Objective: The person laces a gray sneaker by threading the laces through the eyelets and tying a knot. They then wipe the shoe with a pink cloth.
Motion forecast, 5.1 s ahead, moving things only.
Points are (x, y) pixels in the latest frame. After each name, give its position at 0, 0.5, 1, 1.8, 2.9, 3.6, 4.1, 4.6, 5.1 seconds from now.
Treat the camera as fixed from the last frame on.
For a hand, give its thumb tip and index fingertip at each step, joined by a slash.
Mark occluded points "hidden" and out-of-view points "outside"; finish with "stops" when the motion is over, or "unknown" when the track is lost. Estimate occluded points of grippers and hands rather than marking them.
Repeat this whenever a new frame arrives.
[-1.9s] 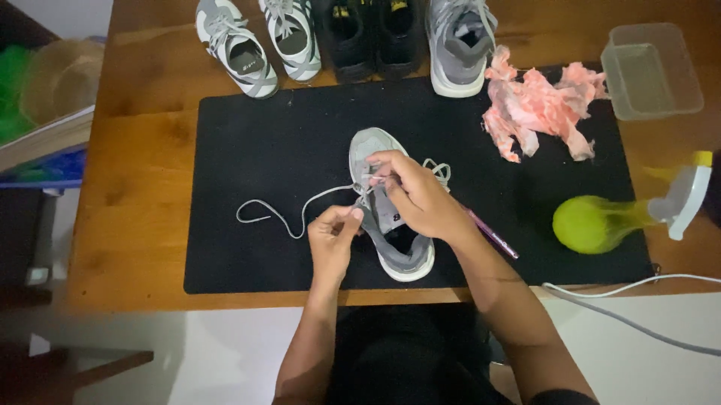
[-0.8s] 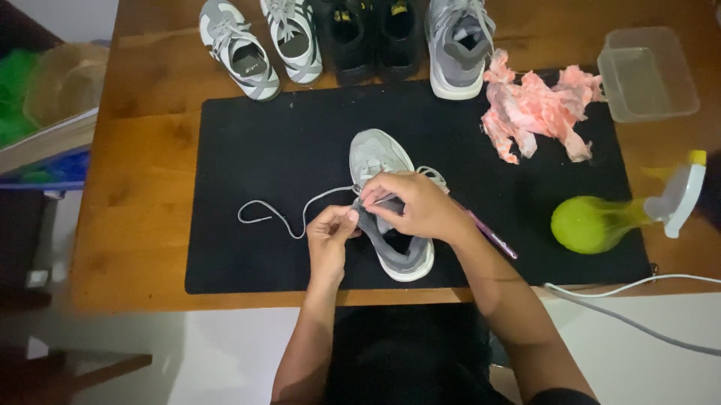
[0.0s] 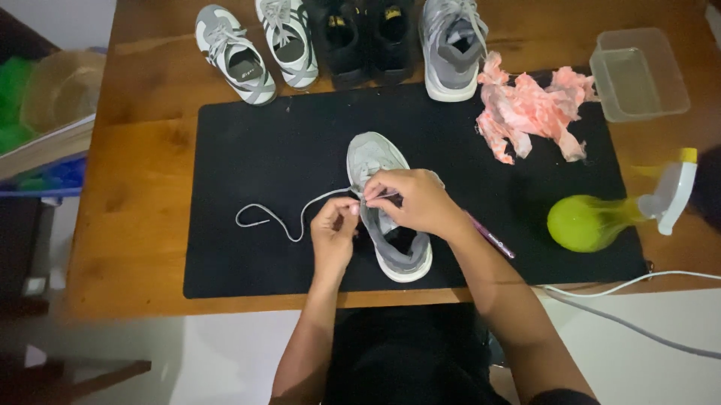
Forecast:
gray shoelace: (354, 192) (353, 198) (342, 207) (352, 205) (341, 207) (343, 207) (336, 205) (360, 203) (367, 203)
left hand: (355, 207)/(358, 203) (319, 214)/(326, 218) (226, 255)/(221, 257) (331, 236)/(337, 241) (319, 230)/(317, 212) (301, 227)/(307, 228) (249, 216)/(252, 218) (347, 191)/(348, 187) (366, 204)/(365, 200)
right hand: (369, 203)/(368, 196) (370, 203)/(377, 199) (369, 205)/(380, 208) (372, 204)/(384, 208) (370, 209)/(380, 208) (370, 206)/(379, 204) (403, 210)/(410, 194) (410, 200)/(403, 195) (411, 200)/(404, 197)

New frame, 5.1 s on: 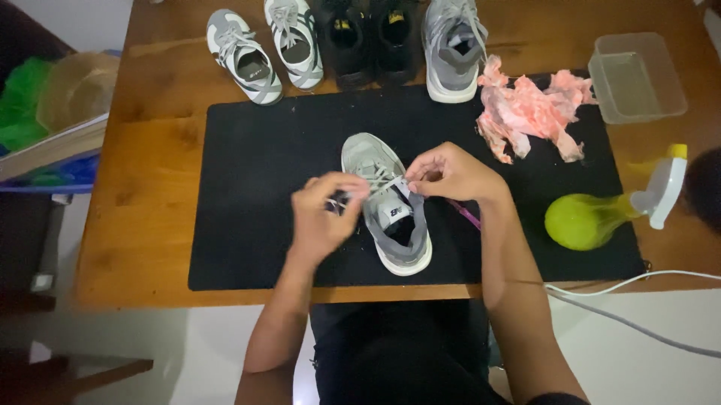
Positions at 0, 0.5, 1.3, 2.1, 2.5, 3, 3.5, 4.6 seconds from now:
gray shoelace: (366, 189) (377, 175) (379, 182) (380, 183) (375, 184) (382, 180) (380, 181) (373, 186)
left hand: (366, 190)/(365, 185) (390, 193)/(392, 194) (386, 195)/(360, 162) (364, 214)/(328, 200) (365, 211)/(350, 200) (367, 211)/(354, 197) (369, 211)/(360, 207) (265, 221)/(268, 224)
right hand: (410, 190)/(403, 187) (412, 188)/(407, 186) (412, 173)/(409, 174) (511, 104)/(521, 106) (405, 186)/(404, 182) (504, 103)/(515, 91) (412, 176)/(412, 168) (421, 161)/(419, 149)

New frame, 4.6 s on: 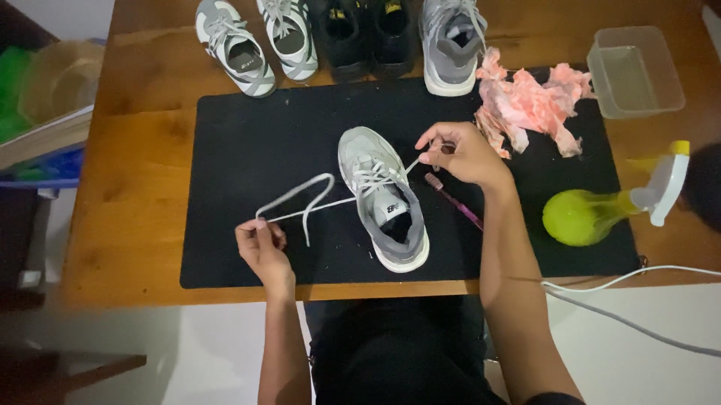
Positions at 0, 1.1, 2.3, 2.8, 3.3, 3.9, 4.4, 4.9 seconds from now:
gray shoelace: (370, 186) (368, 182) (361, 179) (360, 184) (349, 203) (345, 204) (349, 201) (342, 210)
left hand: (259, 220)/(262, 223) (304, 218)/(275, 213) (359, 212)/(354, 202) (355, 207)/(353, 203) (294, 220)/(291, 222) (246, 228)/(227, 226) (352, 216)/(352, 216) (313, 244)/(314, 248)
right hand: (419, 159)/(417, 147) (418, 147)/(404, 124) (365, 204)/(369, 203) stops

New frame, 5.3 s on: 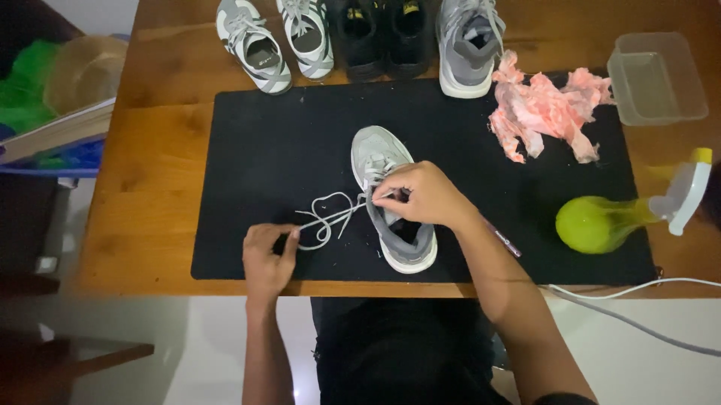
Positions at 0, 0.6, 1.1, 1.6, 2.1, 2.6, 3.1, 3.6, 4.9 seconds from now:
gray shoelace: (347, 210) (358, 203) (362, 202) (361, 199) (355, 193) (382, 178) (363, 174) (382, 172) (387, 177)
left hand: (295, 232)/(298, 231) (356, 218)/(358, 223) (355, 235)/(354, 247) (346, 197)/(359, 194) (258, 114)/(275, 104) (379, 179)/(380, 190) (272, 169)/(275, 181) (367, 170)/(367, 148) (395, 190)/(390, 192)
right hand: (373, 203)/(375, 200) (373, 199)/(373, 199) (381, 194)/(385, 196) (390, 195)/(387, 195) (387, 196)/(386, 190) (389, 176)/(383, 180) (398, 158)/(397, 160) (393, 166)/(397, 156) (416, 199)/(413, 188)

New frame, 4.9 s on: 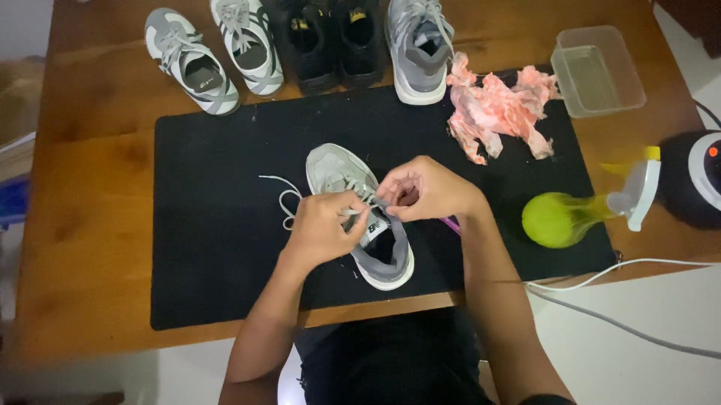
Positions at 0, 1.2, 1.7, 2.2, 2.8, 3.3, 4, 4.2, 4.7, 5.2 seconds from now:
gray sneaker: (362, 216) (363, 218) (368, 220) (368, 221) (368, 223) (366, 223) (363, 220) (354, 213) (343, 190) (371, 146)
gray shoelace: (355, 200) (362, 193) (371, 200) (368, 199) (366, 200) (365, 200) (357, 191) (358, 190) (320, 183) (348, 153)
left hand: (365, 211)/(361, 214) (381, 208)/(370, 217) (369, 231)/(376, 181) (369, 237)/(365, 172) (361, 245)/(362, 188) (349, 215)/(365, 184) (356, 208)/(333, 160) (338, 193)/(320, 162) (297, 183)/(280, 156) (352, 196)/(339, 150)
right hand: (388, 216)/(383, 205) (387, 204)/(384, 202) (410, 159)/(412, 161) (486, 107)/(505, 93) (426, 155)/(427, 148) (398, 146)/(395, 148) (392, 172)/(396, 175) (384, 183)/(383, 184) (386, 166)/(370, 136) (401, 134)/(409, 106)

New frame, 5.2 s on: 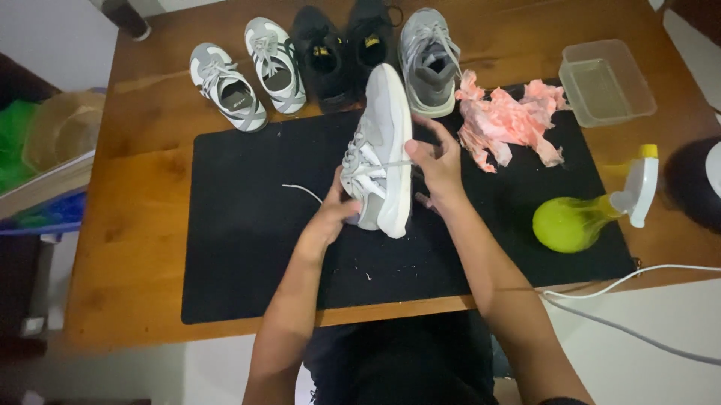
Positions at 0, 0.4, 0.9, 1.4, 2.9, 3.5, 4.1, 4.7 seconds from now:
gray sneaker: (379, 155) (373, 154) (327, 130) (349, 134) (371, 155) (318, 169) (308, 178) (324, 179)
gray shoelace: (358, 163) (355, 170) (308, 174) (337, 160) (384, 180) (319, 192) (327, 199) (350, 176)
pink cloth: (508, 121) (505, 125) (493, 120) (385, 104) (427, 117) (353, 198) (423, 214) (382, 241)
left hand: (363, 202)/(352, 163) (379, 208)/(351, 161) (350, 191)/(301, 150) (364, 193)/(317, 151) (325, 173)/(331, 155) (303, 189)/(301, 158) (285, 197)/(294, 154) (330, 189)/(285, 148)
right hand: (405, 143)/(413, 119) (478, 120)/(518, 101) (494, 121)/(510, 115) (393, 101)/(393, 81) (415, 108)/(414, 98) (350, 208)/(346, 192) (445, 217)/(436, 220) (374, 246)/(397, 223)

